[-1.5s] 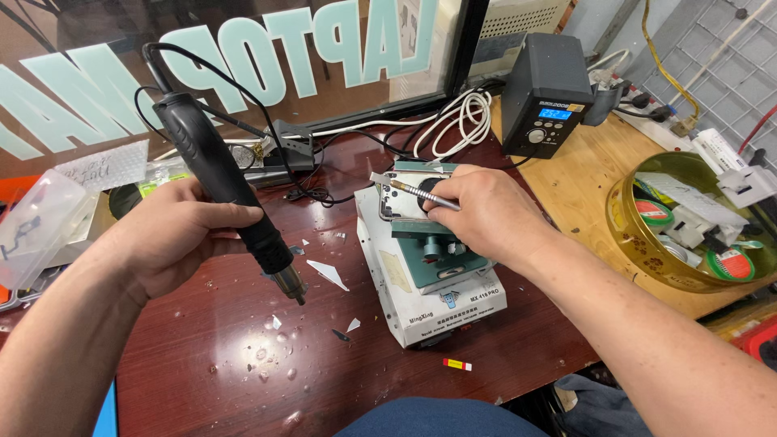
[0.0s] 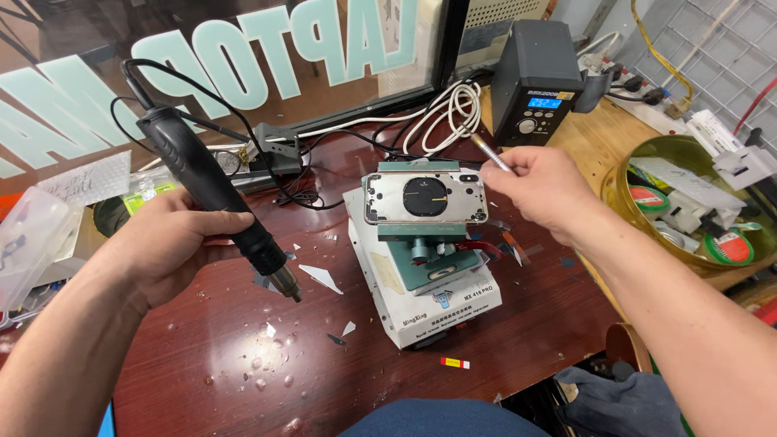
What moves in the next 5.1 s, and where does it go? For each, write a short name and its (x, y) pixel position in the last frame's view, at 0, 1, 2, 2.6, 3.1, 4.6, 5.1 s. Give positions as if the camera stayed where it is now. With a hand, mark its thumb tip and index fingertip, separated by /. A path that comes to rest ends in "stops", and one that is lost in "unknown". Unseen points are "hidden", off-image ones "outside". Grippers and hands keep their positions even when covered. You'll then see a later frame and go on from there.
black hot air gun: (218, 197) (232, 176) (599, 88) (594, 87) (590, 102) stops
metal craft knife handle: (498, 163) (480, 218) (631, 138) (608, 133) (575, 142) (465, 129) (472, 156)
small brass knife collet: (478, 142) (463, 201) hidden hidden (565, 90) (436, 113) (438, 140)
small flat steel blade: hidden hidden hidden hidden (561, 66) (421, 105) (422, 133)
left hand: (245, 215)/(241, 209) (263, 196)/(262, 185) (524, 78)/(544, 16) (383, 109)/(383, 107) (397, 205)/(400, 207) (439, 212)/(417, 193) (414, 195)/(428, 186)
right hand: (491, 172)/(491, 178) (484, 227)/(476, 206) (586, 134)/(591, 144) (577, 141)/(589, 154) (575, 138)/(560, 133) (452, 151)/(452, 146) (458, 184)/(462, 175)

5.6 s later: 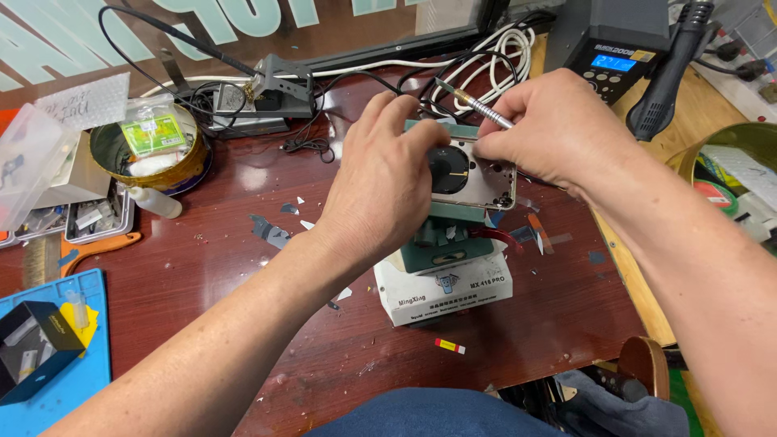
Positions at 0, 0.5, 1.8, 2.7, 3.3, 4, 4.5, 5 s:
metal craft knife handle: (495, 117) (499, 110) (512, 185) (506, 170) (517, 215) (533, 225) (358, 278) (304, 328)
small brass knife collet: (463, 96) (481, 81) (489, 169) (481, 154) (491, 201) (503, 212) (334, 248) (280, 260)
small flat steel blade: (444, 85) (469, 63) (474, 159) (465, 145) (472, 193) (483, 205) (317, 232) (271, 241)
left hand: (416, 159)/(439, 136) (410, 141)/(422, 125) (426, 131)/(427, 113) (405, 139)/(394, 109) (410, 182)/(393, 117) (369, 168)/(356, 128) (343, 253)/(354, 257) (289, 268)/(308, 273)
right hand: (477, 148)/(485, 144) (481, 131)/(476, 135) (523, 192)/(522, 182) (516, 179)/(515, 165) (531, 224)/(529, 208) (543, 231)/(542, 215) (361, 292)/(358, 277) (302, 279)/(307, 270)

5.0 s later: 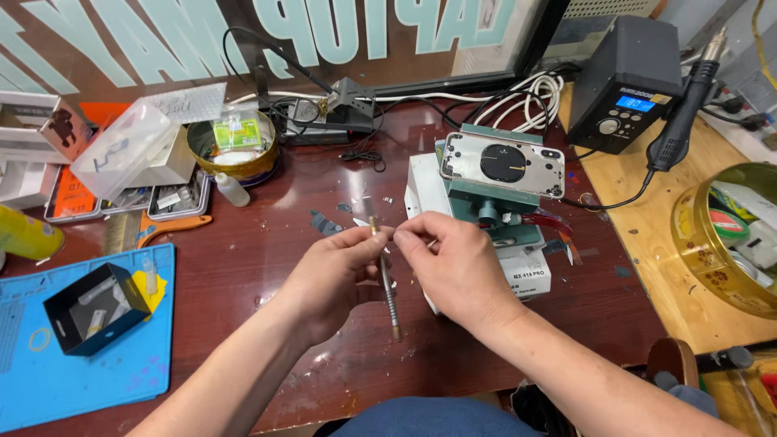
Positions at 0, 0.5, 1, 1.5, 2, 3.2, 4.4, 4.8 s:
metal craft knife handle: (387, 285) (314, 279) (297, 280) (311, 281) (327, 260) (180, 262) (211, 277) (212, 268)
small brass knife collet: (373, 225) (348, 221) (331, 226) (341, 221) (342, 216) (204, 218) (247, 220) (250, 216)
small flat steel blade: (368, 208) (358, 201) (341, 206) (352, 198) (347, 196) (212, 202) (257, 203) (261, 200)
left hand: (381, 232)/(393, 240) (346, 230)/(349, 248) (325, 225)/(330, 252) (337, 233)/(336, 245) (341, 230)/(342, 250) (194, 227)/(199, 235) (230, 237)/(239, 244) (233, 229)/(241, 243)
right hand: (398, 237)/(397, 235) (352, 211)/(352, 226) (336, 215)/(332, 233) (347, 207)/(349, 220) (347, 197)/(346, 210) (212, 205)/(213, 212) (255, 207)/(254, 217) (260, 205)/(260, 215)

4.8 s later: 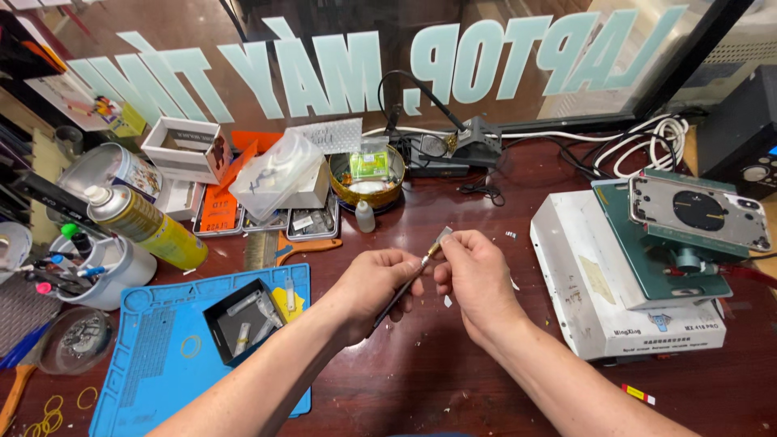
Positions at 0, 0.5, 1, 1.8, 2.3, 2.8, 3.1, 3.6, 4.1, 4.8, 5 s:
metal craft knife handle: (397, 296) (401, 292) (417, 282) (293, 312) (290, 261) (300, 253) (309, 261) (325, 277) (320, 310) (295, 246) (298, 245)
small brass knife collet: (433, 249) (454, 227) (481, 198) (368, 226) (297, 243) (300, 238) hidden hidden hidden hidden hidden
small flat steel blade: (444, 234) (466, 213) (490, 189) hidden hidden hidden hidden hidden hidden hidden hidden
left hand: (420, 261)/(423, 274) (422, 249)/(431, 265) (443, 249)/(443, 261) (314, 276)/(324, 278) (305, 255)/(316, 265) (311, 248)/(320, 258) (322, 258)/(325, 271) (333, 277)/(337, 279) (334, 305)/(339, 318) (296, 253)/(295, 248) (295, 264)/(287, 261)
right hand: (444, 239)/(440, 249) (461, 217)/(455, 229) (477, 195)/(475, 207) (319, 269)/(313, 269) (304, 234)/(300, 232) (306, 231)/(302, 229) (308, 241)/(313, 241) (321, 264)/(330, 263) (372, 265)/(372, 260) (400, 250)/(406, 242) (403, 248)/(407, 245)

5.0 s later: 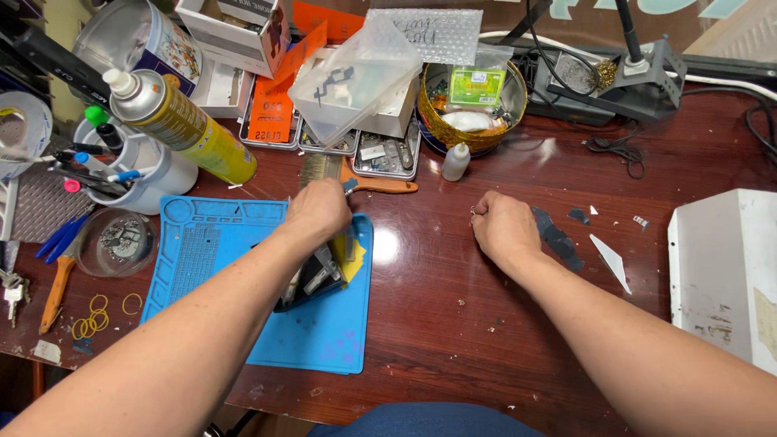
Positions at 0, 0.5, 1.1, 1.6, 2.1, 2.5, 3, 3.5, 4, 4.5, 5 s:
metal craft knife handle: (348, 187) (360, 193) (383, 219) (435, 260) (471, 273) (454, 275) (443, 266) (451, 283) (448, 274) (453, 279) (510, 229)
small brass knife collet: hidden hidden (472, 158) (591, 185) (642, 200) (567, 214) (548, 240) (567, 224) (552, 226) (572, 208) (552, 221)
left hand: (342, 210)/(333, 203) (352, 208)/(349, 200) (425, 192)/(438, 182) (473, 182)/(491, 166) (539, 206)/(549, 181) (525, 219)/(532, 207) (527, 211)/(528, 204) (539, 253)/(535, 230) (547, 245)/(530, 227) (523, 253)/(538, 221) (548, 240)/(544, 258)
right hand: (475, 217)/(481, 212) (450, 221)/(455, 207) (492, 169)/(478, 153) (636, 178)/(605, 148) (652, 220)/(648, 169) (601, 223)/(574, 199) (582, 260)/(555, 214) (599, 226)/(576, 184) (582, 231)/(563, 206) (603, 214)/(586, 188) (593, 225)/(569, 199)

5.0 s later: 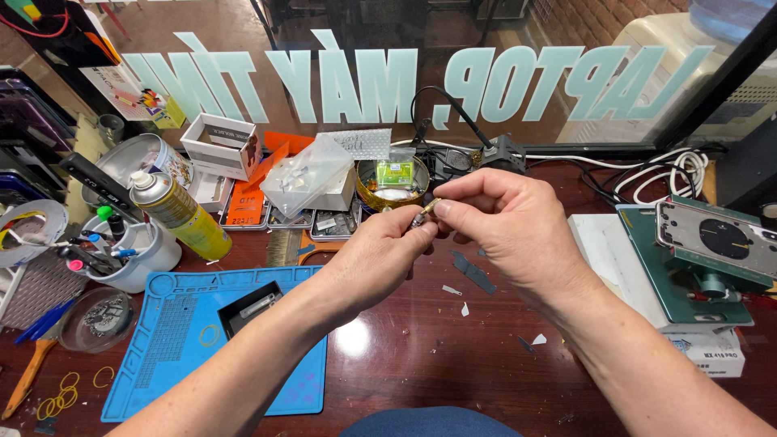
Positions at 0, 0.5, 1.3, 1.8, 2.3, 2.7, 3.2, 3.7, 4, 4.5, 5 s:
metal craft knife handle: (415, 223) (428, 219) (387, 233) (382, 206) (383, 210) (388, 211) (398, 226) (405, 232) (407, 244) stops
small brass knife collet: (430, 208) (441, 211) (438, 195) (455, 191) (435, 207) (437, 212) (435, 200) (424, 220) (428, 235) (439, 235) (440, 237)
left hand: (435, 224)/(441, 241) (434, 226)/(426, 238) (437, 211)/(437, 198) (428, 203)/(419, 203) (436, 215)/(432, 205) (438, 219)/(429, 213) (410, 235)/(434, 228) (412, 239)/(426, 227) (421, 253)/(422, 234) (436, 247)/(426, 241) (438, 247)/(430, 240)
right hand: (447, 203)/(437, 196) (451, 211)/(445, 199) (460, 198)/(449, 192) (469, 195)/(460, 187) (449, 207)/(443, 189) (451, 212)/(436, 206) (455, 199)/(445, 193) (439, 220)/(431, 213) (444, 230)/(436, 229) (443, 215)/(456, 244) (449, 221)/(450, 243)

